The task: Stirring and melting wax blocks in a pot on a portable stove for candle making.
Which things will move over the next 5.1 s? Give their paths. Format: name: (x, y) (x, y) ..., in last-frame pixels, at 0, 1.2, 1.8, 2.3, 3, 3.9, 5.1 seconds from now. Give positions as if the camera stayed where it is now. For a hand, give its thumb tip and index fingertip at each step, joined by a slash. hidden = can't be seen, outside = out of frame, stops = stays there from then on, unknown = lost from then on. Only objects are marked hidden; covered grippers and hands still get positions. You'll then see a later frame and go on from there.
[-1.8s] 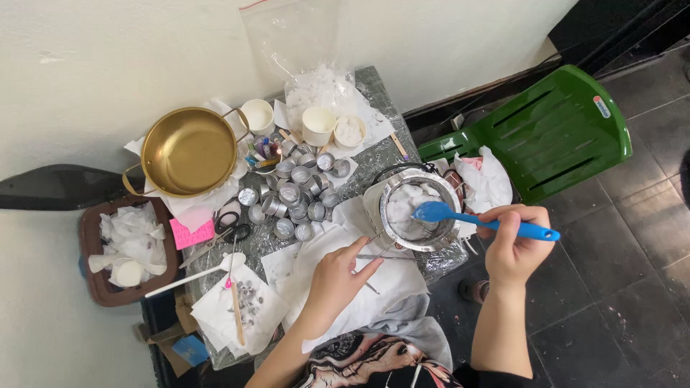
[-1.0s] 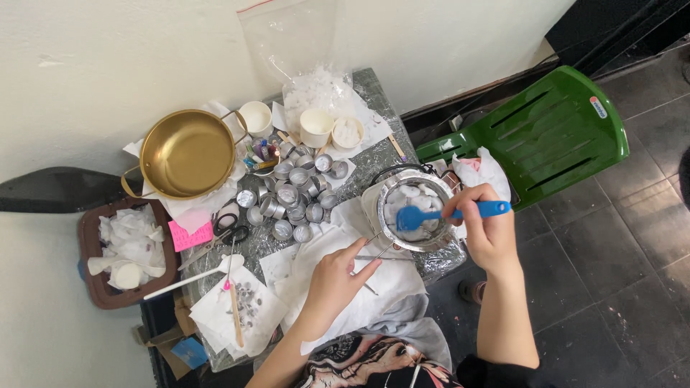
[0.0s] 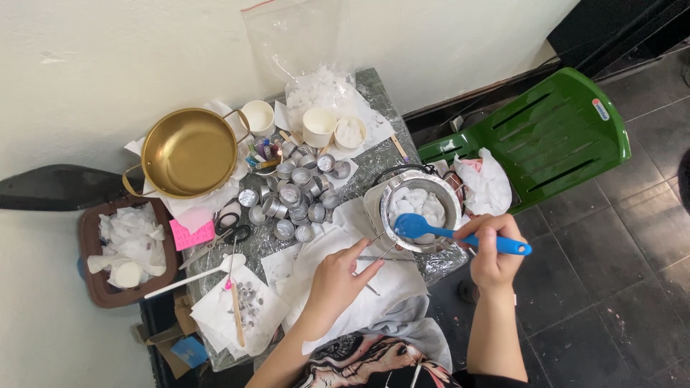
blue silicone spatula: (463, 236) (485, 240) (470, 225) (450, 203) (470, 236) (457, 209) (513, 228)
right hand: (487, 226)/(481, 234) (509, 229)/(494, 242) (489, 211)/(479, 223) (434, 204)/(452, 196) (481, 221)/(476, 229) (465, 193)/(470, 193) (553, 221)/(535, 228)

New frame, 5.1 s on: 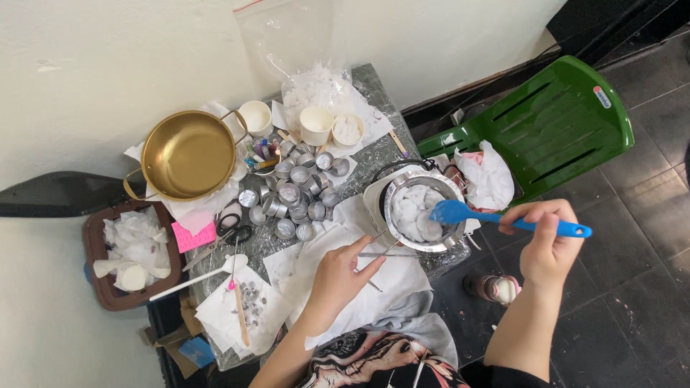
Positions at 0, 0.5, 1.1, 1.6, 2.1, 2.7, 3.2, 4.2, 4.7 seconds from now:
blue silicone spatula: (510, 221) (449, 220) (492, 220) (449, 214) (475, 210) (463, 186) (469, 177) (485, 224) (417, 276)
steel melting pot with wire handle: (424, 212) (423, 211) (422, 211) (416, 202) stops
left hand: (383, 261)/(370, 237) (383, 261)/(371, 237) (383, 262)/(370, 238) (376, 253)/(362, 231) (380, 258)/(364, 232) (380, 255)/(364, 233) (378, 253)/(364, 234) (380, 255)/(365, 238) (383, 279)/(383, 252)
right hand: (550, 213)/(532, 220) (461, 226)/(465, 221) (517, 217)/(516, 216) (467, 216)/(463, 216) (496, 200)/(490, 203) (472, 182)/(471, 178) (481, 162)/(482, 168) (496, 216)/(504, 220) (399, 306)/(423, 312)

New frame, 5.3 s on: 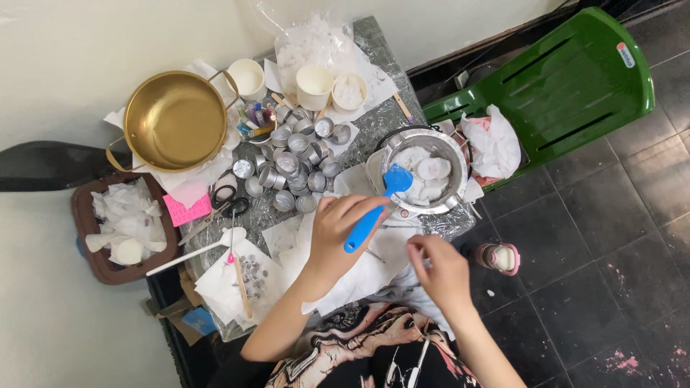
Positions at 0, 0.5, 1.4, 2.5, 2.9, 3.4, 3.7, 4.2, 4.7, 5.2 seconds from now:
metal tweezers: (373, 254) (391, 251) (458, 131) (419, 147) stops
right hand: (419, 244)/(421, 239) (402, 259)/(403, 248) (461, 135)/(455, 131) (421, 152)/(421, 139) (420, 152)/(423, 144) (423, 148)/(426, 139) (420, 152)/(425, 141) (424, 151)/(430, 139) stops

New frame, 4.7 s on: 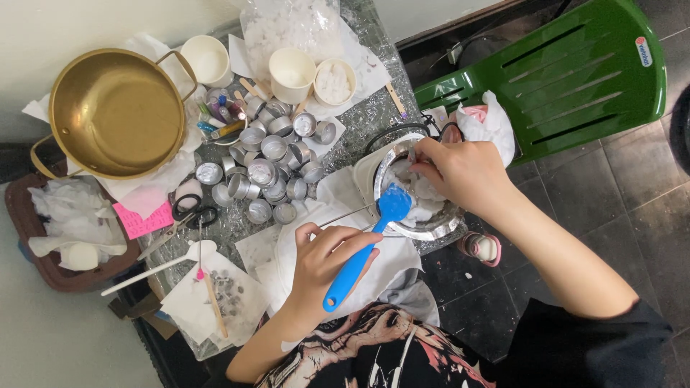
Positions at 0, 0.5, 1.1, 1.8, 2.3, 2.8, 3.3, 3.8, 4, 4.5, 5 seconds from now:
blue silicone spatula: (368, 246) (369, 245) (369, 244) (369, 244) (368, 244) (365, 242) (370, 232) (497, 258) (500, 250) (453, 218) (458, 213)
metal tweezers: (413, 166) (414, 166) (414, 165) (415, 164) (415, 163) hidden hidden hidden (352, 264) stops
left hand: (377, 253)/(376, 238) (376, 253)/(377, 237) (377, 253)/(377, 238) (377, 253)/(376, 238) (377, 253)/(377, 236) (374, 252)/(375, 233) (377, 240)/(379, 226) (392, 247)/(378, 208) (360, 234)/(342, 197) (368, 238)/(347, 205) (365, 231)/(349, 206)
right hand: (414, 169)/(420, 154) (416, 166)/(425, 151) (415, 168)/(421, 151) (415, 168)/(421, 149) (418, 167)/(427, 151) (458, 218)/(466, 211) (352, 278)/(355, 263) (499, 270)/(494, 255) (494, 256)/(496, 247) (441, 226)/(450, 227) (454, 219)/(455, 210)

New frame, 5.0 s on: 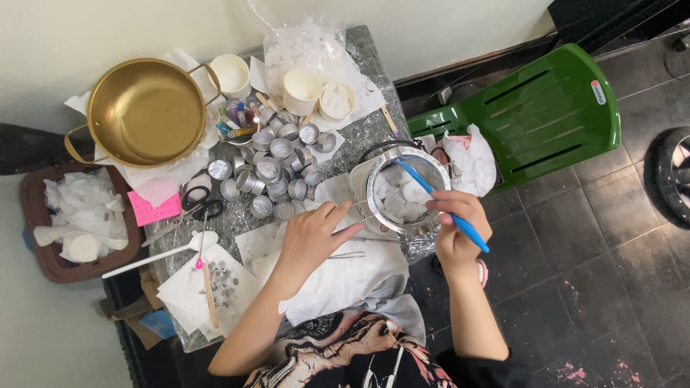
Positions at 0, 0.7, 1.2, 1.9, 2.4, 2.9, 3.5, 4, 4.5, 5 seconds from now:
blue silicone spatula: (442, 204) (456, 185) (420, 204) (457, 200) (439, 216) (488, 210) (426, 259) (479, 209) (464, 209) (475, 220)
left hand: (361, 228)/(347, 205) (359, 227)/(347, 205) (359, 225)/(346, 204) (362, 226)/(346, 207) (364, 227)/(347, 204) (365, 228)/(348, 206) (370, 225)/(352, 203) (372, 234)/(353, 211) stops
right hand: (439, 208)/(440, 203) (462, 184)/(454, 182) (423, 217)/(415, 209) (483, 205)/(464, 202) (451, 214)/(445, 212) (523, 201)/(502, 203) (429, 280)/(437, 274) (482, 218)/(479, 209) (467, 190)/(459, 204) (500, 213)/(485, 215)

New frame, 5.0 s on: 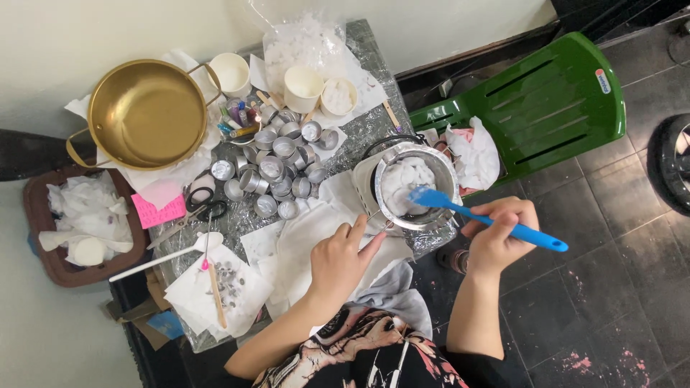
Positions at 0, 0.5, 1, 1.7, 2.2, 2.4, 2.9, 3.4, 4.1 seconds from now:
blue silicone spatula: (486, 221) (482, 212) (435, 217) (463, 212) (449, 202) (455, 186) (460, 193) (427, 210) (456, 176)
right hand: (513, 215)/(496, 216) (509, 194)/(487, 208) (430, 218)/(430, 217) (470, 204)/(458, 203) (464, 187)/(453, 193) (473, 171)/(464, 175) (478, 179)/(477, 194) (422, 206)/(429, 217) (461, 155)/(457, 166)

